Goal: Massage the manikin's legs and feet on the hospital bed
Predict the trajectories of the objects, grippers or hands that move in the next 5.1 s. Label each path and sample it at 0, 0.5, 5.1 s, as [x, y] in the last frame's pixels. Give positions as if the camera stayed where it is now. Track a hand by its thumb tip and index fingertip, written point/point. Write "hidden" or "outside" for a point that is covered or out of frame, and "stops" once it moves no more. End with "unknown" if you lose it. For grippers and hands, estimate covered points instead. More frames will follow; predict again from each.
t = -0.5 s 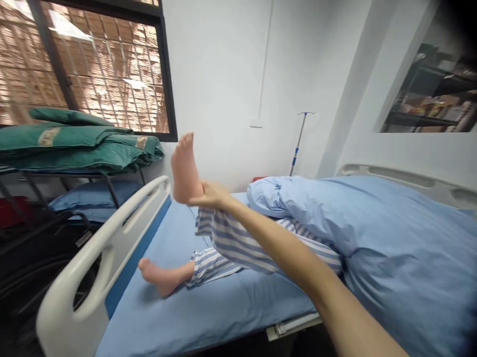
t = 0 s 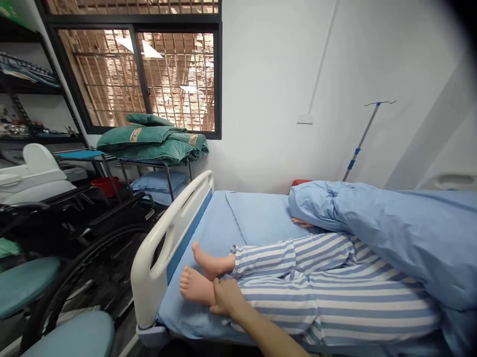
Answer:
manikin leg in striped pajamas: [306, 305] [311, 299] [302, 286]
left hand: [206, 274]/[204, 271] [225, 265]/[225, 269] [190, 240]/[195, 249]
right hand: [213, 309]/[217, 286] [213, 295]/[220, 271] [214, 267]/[221, 249]

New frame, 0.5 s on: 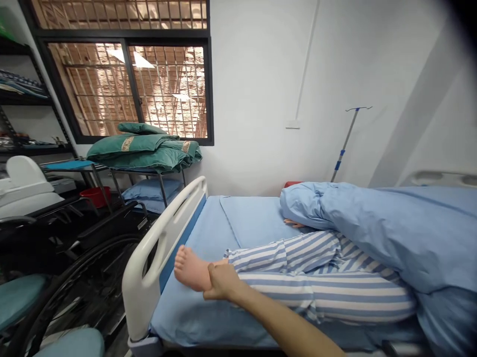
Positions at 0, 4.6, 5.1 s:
manikin leg in striped pajamas: [298, 295] [292, 284] [293, 297]
left hand: [219, 268]/[219, 273] [183, 245]/[189, 254] [196, 244]/[198, 248]
right hand: [206, 297]/[212, 273] [207, 271]/[215, 253] [198, 312]/[201, 296]

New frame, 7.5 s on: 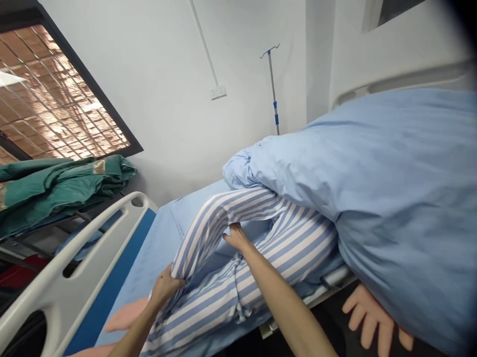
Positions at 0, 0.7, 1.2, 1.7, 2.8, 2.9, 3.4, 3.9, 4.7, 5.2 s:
manikin leg in striped pajamas: [209, 218] [215, 202] [218, 199] [218, 206] [211, 247] [208, 242] [217, 201] [217, 200] [216, 205] [211, 220]
left hand: [185, 279]/[184, 266] [210, 253]/[204, 247] [210, 255]/[202, 246] [199, 262]/[195, 248] [159, 293]/[166, 275] [162, 289]/[167, 270] [203, 249]/[202, 244] [203, 250]/[201, 245] [196, 259]/[195, 247] [179, 271]/[181, 258]

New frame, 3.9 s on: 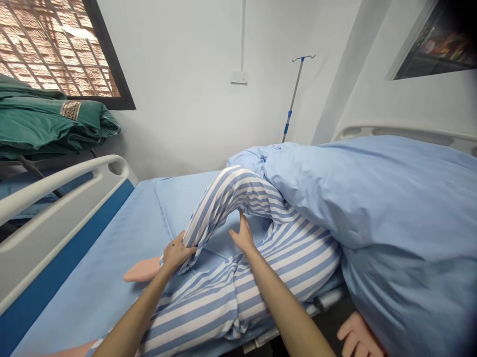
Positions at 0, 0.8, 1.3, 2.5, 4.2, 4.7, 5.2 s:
manikin leg in striped pajamas: [221, 192] [218, 198] [207, 214] [208, 239] [223, 188] [219, 190] [209, 199]
left hand: [193, 245]/[190, 238] [184, 255]/[183, 240] [159, 265]/[163, 249] [187, 261]/[188, 232] [208, 224]/[199, 207] [188, 246]/[187, 230] [161, 250]/[166, 229]
right hand: [232, 230]/[241, 210] [236, 231]/[246, 214] [236, 230]/[247, 215] [229, 260]/[228, 260] [239, 190]/[236, 181] [235, 194]/[233, 182] [232, 206]/[230, 197]

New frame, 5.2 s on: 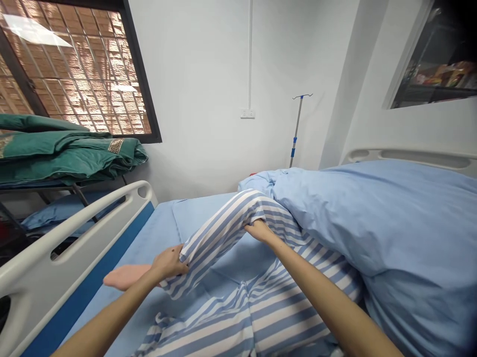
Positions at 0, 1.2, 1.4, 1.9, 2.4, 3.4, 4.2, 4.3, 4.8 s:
manikin leg in striped pajamas: [227, 221] [218, 257] [212, 266] [177, 297] stops
manikin leg in striped pajamas: [242, 322] [242, 322] [242, 322] [242, 322] [242, 322] [238, 329] [260, 282] [270, 269] [282, 272]
left hand: [183, 269]/[187, 249] [140, 291]/[154, 272] [145, 301]/[158, 280] outside/[159, 345] outside/[141, 355] outside/[147, 335] outside/[199, 306] [215, 356]/[220, 306] [233, 353]/[236, 318]
right hand: [246, 228]/[244, 219] [240, 278]/[239, 266] [242, 281]/[241, 274] [235, 311]/[229, 301] outside outside [295, 347]/[278, 301] [301, 326]/[284, 288] [298, 308]/[293, 282]

